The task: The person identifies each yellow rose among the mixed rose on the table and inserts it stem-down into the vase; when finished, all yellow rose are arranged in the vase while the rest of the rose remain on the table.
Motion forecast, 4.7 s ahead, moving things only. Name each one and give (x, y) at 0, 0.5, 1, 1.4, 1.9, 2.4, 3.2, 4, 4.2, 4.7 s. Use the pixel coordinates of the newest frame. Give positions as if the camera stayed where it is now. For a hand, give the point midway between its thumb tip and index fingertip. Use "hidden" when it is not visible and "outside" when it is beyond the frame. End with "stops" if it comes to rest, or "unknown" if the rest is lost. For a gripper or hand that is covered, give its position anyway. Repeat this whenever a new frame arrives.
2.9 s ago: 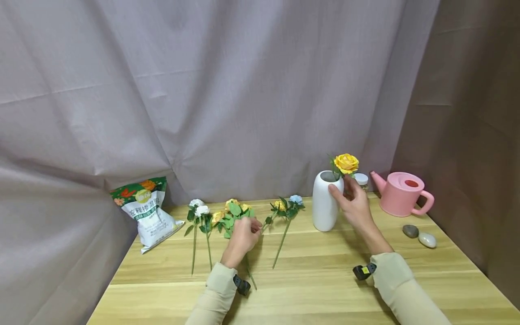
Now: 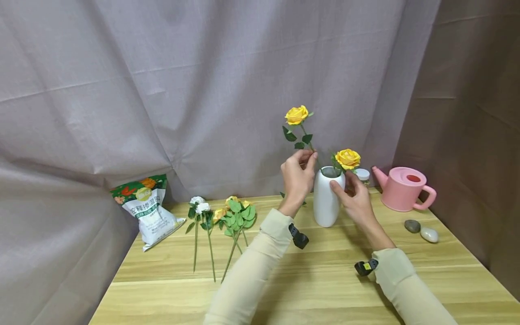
yellow rose: (297, 116) (329, 132) (333, 144) stops
yellow rose: (219, 215) (219, 215) (219, 215) (219, 215) (219, 214) (220, 214) (215, 198) (220, 152) (235, 138) (277, 112)
left hand: (324, 153) (334, 166) (314, 163) (272, 186) (241, 215) (240, 230) (237, 215) (251, 174) (263, 163) (291, 147)

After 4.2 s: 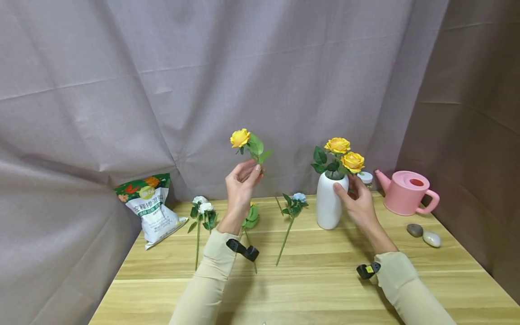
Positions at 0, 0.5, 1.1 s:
yellow rose: (241, 139) (283, 114) (298, 89)
left hand: (267, 164) (295, 149) (313, 126)

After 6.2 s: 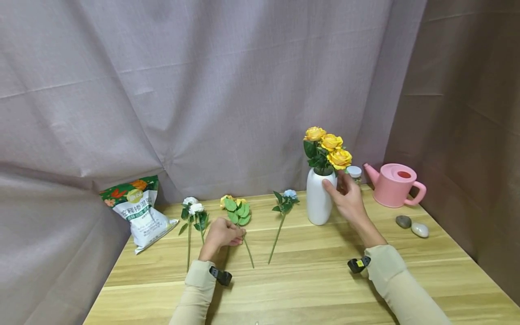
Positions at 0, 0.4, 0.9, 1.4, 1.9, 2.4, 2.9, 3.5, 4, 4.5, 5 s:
yellow rose: (227, 201) (238, 198) (253, 188) (244, 161) (251, 126) (256, 113) (284, 117) (307, 142) (312, 152) (309, 150) (316, 156)
left hand: (253, 231) (254, 227) (252, 224) (260, 207) (283, 174) (303, 152) (317, 155) (326, 169) (325, 173) (324, 167) (323, 165)

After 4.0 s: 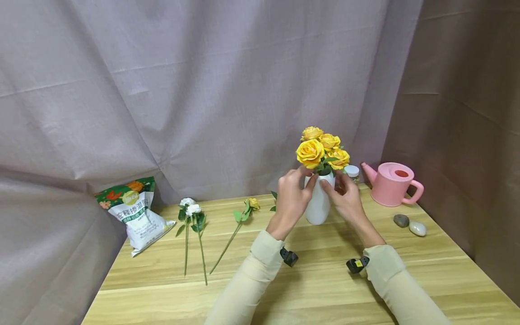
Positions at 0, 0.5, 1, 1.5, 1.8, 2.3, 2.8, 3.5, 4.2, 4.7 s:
yellow rose: (310, 153) (307, 150) (314, 156) (317, 162) (319, 163) (324, 165) stops
yellow rose: (253, 204) (253, 204) (253, 204) (253, 204) (253, 204) (253, 204) (253, 204) (250, 200) (234, 137) (240, 118)
left hand: (324, 173) (322, 167) (321, 165) (325, 174) (326, 177) (311, 184) (245, 215) (247, 229) (267, 175) (286, 147)

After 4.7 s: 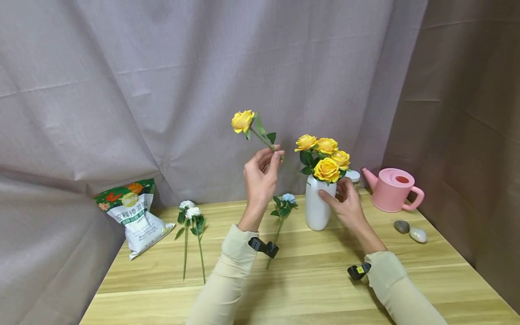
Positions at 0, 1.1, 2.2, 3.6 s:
yellow rose: (243, 122) (260, 111) (286, 145) (307, 160)
left hand: (287, 151) (299, 145) (316, 167) (320, 173)

